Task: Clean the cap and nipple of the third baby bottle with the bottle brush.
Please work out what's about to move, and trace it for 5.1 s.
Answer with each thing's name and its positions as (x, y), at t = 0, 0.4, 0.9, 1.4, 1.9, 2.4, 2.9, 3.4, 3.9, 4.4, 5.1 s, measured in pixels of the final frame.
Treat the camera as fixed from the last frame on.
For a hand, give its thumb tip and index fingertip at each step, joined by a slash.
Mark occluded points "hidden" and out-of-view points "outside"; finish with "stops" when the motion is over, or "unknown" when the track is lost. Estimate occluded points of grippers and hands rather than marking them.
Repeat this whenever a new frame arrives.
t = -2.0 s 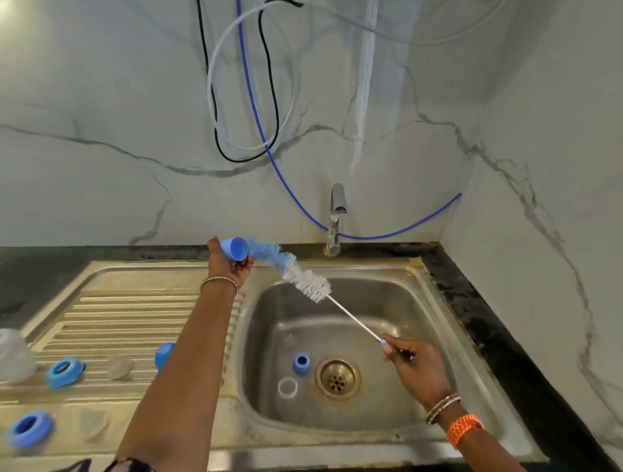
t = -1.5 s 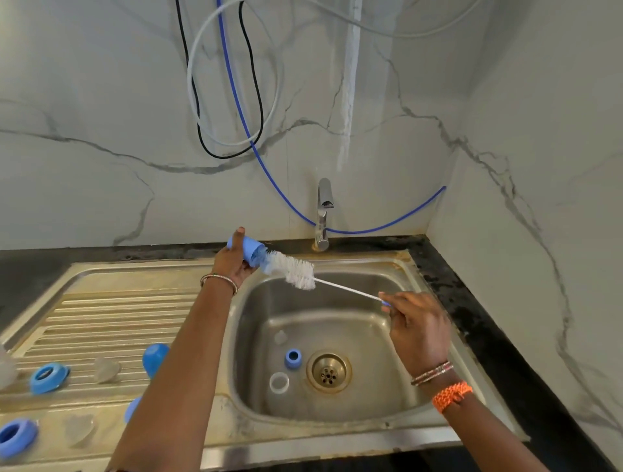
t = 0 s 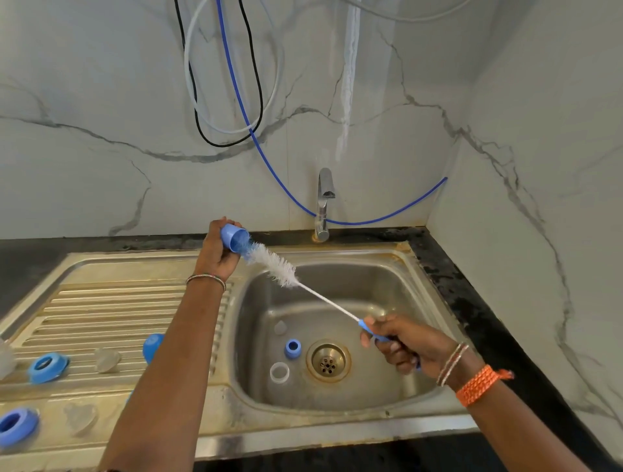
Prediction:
blue and white bottle brush: (290, 278) (281, 280) (300, 283) (299, 281) (295, 263) (283, 265) (285, 287) (297, 280) (294, 279) (304, 279) (294, 286)
small blue bottle cap: (233, 237) (231, 240) (238, 258) (240, 250) (234, 249) (227, 254) (228, 256) (240, 265) (236, 266) (246, 268) (235, 259)
left hand: (229, 222)/(232, 228) (225, 224)/(233, 230) (233, 240)/(239, 247) (226, 234)/(245, 240) (219, 236)/(233, 241) (211, 244)/(228, 246) (217, 239)/(226, 247) (239, 257)/(241, 259) (232, 257)/(236, 259) (239, 261)/(244, 267) (229, 245)/(240, 247)
right hand: (365, 314)/(365, 339) (359, 329)/(360, 350) (374, 306)/(378, 316) (373, 311)/(370, 320) (379, 300)/(383, 296) (363, 282)/(367, 276) (360, 306)/(352, 315) (364, 293)/(370, 306) (374, 292)/(372, 297) (384, 303)/(378, 299) (368, 321)/(364, 342)

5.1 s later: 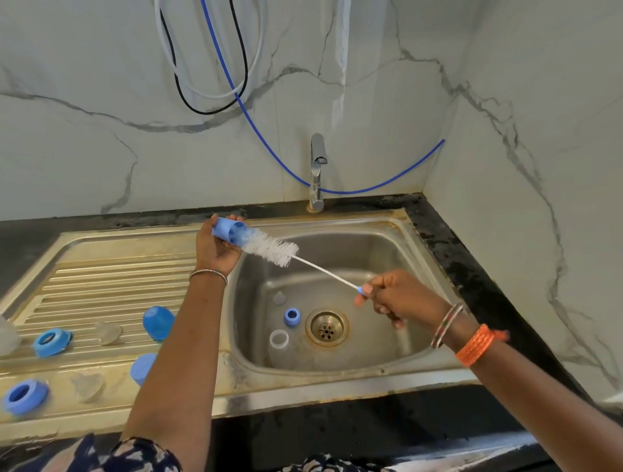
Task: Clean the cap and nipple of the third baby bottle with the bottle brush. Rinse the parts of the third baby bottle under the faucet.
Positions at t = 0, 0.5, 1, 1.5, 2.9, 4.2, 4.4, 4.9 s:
blue and white bottle brush: (286, 253) (288, 253) (288, 255) (312, 271) (469, 259) stops
small blue bottle cap: (228, 231) (229, 232) (234, 228) (253, 246) (363, 295) (332, 354) stops
small clear baby bottle: (279, 338) (279, 338) (279, 338) (279, 338) (279, 338) (311, 260) (311, 233) (310, 242)
left hand: (221, 217)/(232, 218) (224, 215)/(234, 223) (229, 211)/(242, 220) (244, 231)/(259, 238) (360, 289)/(365, 291) (308, 238)/(314, 253) (310, 211)/(316, 228) (304, 224)/(312, 235)
right hand: (362, 285)/(359, 305) (362, 282)/(360, 302) (365, 292)/(370, 305) (386, 296)/(380, 305) (353, 291)/(363, 280) (321, 227)/(320, 238) (333, 196)/(314, 211) (312, 195)/(310, 196)

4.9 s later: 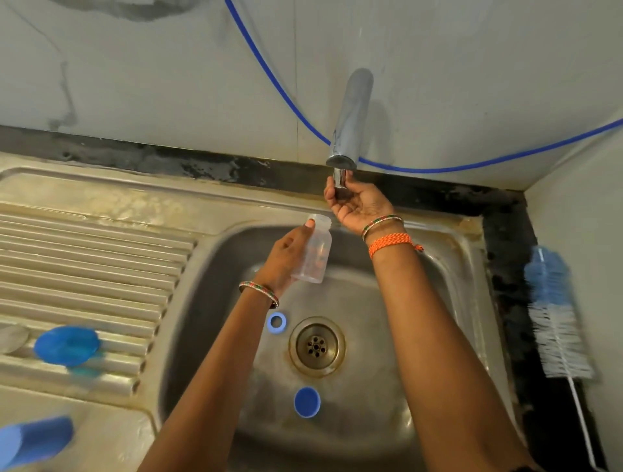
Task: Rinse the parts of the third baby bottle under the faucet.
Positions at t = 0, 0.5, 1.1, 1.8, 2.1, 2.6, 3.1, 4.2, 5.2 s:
small clear baby bottle: (313, 250) (315, 252) (323, 259) (323, 253) (320, 264) (310, 265) (313, 250) (307, 248) (300, 249)
left hand: (311, 223)/(322, 237) (310, 226)/(324, 236) (320, 230)/(333, 242) (327, 240)/(315, 231) (318, 235)/(338, 255) (306, 239)/(317, 255) (315, 233)/(326, 243) (301, 259)/(297, 235) (303, 273)/(287, 236)
right hand: (336, 175)/(331, 177) (337, 174)/(330, 178) (338, 177)/(330, 177) (323, 230)/(314, 239) (327, 218)/(329, 240) (316, 212)/(314, 246) (325, 208)/(323, 233) (334, 213)/(332, 251) (325, 225)/(314, 236)

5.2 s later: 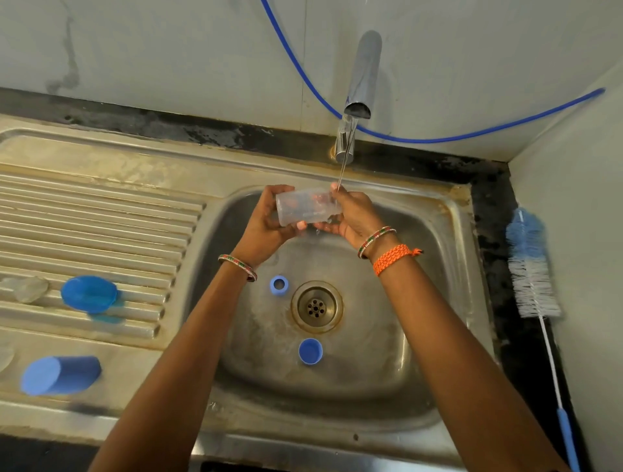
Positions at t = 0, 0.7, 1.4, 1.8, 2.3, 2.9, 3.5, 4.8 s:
small clear baby bottle: (308, 206) (296, 184) (321, 197) (323, 184) (330, 186) (327, 175) (333, 214) (317, 209)
left hand: (311, 228)/(295, 195) (282, 166)/(299, 186) (310, 190)/(303, 187) (304, 191)/(336, 209) (312, 178)/(340, 203) (308, 179)/(328, 192) (316, 212)/(331, 217) (280, 223)/(295, 221)
right hand: (331, 185)/(320, 196) (307, 205)/(312, 198) (337, 186)/(331, 190) (301, 173)/(328, 156) (318, 173)/(330, 155) (340, 150)/(324, 167) (315, 224)/(333, 194) (303, 213)/(329, 186)

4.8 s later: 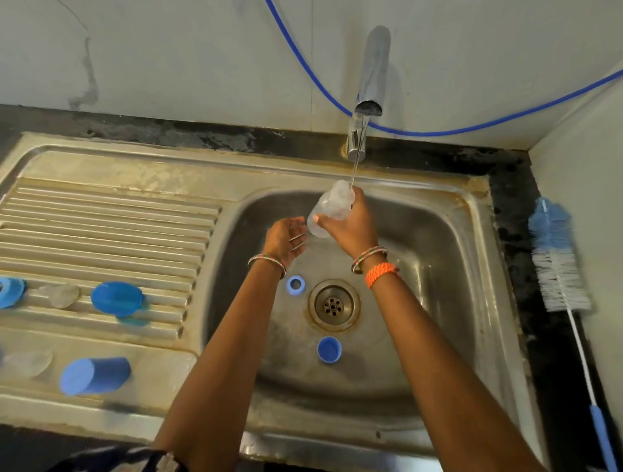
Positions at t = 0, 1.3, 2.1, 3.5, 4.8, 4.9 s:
small clear baby bottle: (331, 208) (337, 222) (331, 224) (131, 189) outside outside
left hand: (295, 224)/(309, 221) (294, 250)/(309, 246) (286, 249)/(299, 243) (32, 190)/(19, 151) outside (55, 187)/(59, 176)
right hand: (316, 214)/(342, 185) (325, 221)/(333, 207) (321, 208)/(337, 190) (80, 201)/(105, 161) (16, 222)/(25, 187) (129, 215)/(126, 198)

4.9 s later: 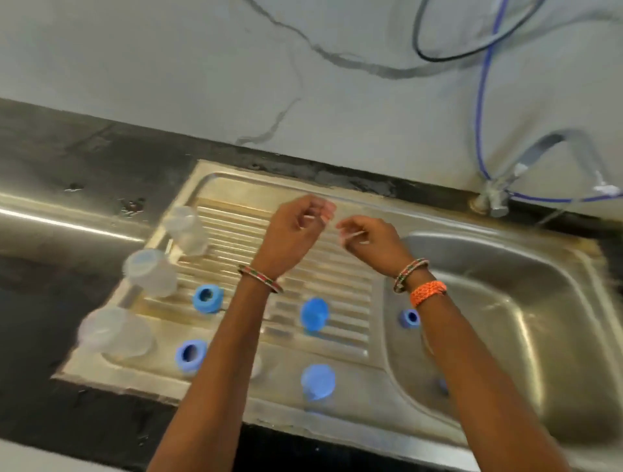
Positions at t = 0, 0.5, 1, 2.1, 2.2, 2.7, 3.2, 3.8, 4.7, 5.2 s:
small blue bottle collar ring: (410, 318) (408, 315) (499, 233) (511, 228) (516, 232) (510, 231) (495, 239) (506, 244) (509, 245) (539, 240)
left hand: (328, 217)/(333, 209) (428, 272)/(441, 269) (497, 228)/(500, 228) (515, 223)/(512, 220) (520, 223)/(513, 221) (513, 218)/(521, 228) (496, 220)/(505, 242) (508, 239)/(510, 244) (505, 245)/(517, 241) (534, 238)/(544, 244)
right hand: (342, 243)/(337, 228) (409, 318)/(406, 305) (502, 228)/(499, 236) (526, 208)/(518, 230) (531, 213)/(517, 225) (506, 244)/(504, 234) (507, 271)/(496, 244) (516, 245)/(508, 251) (509, 248)/(504, 248) (538, 240)/(532, 232)

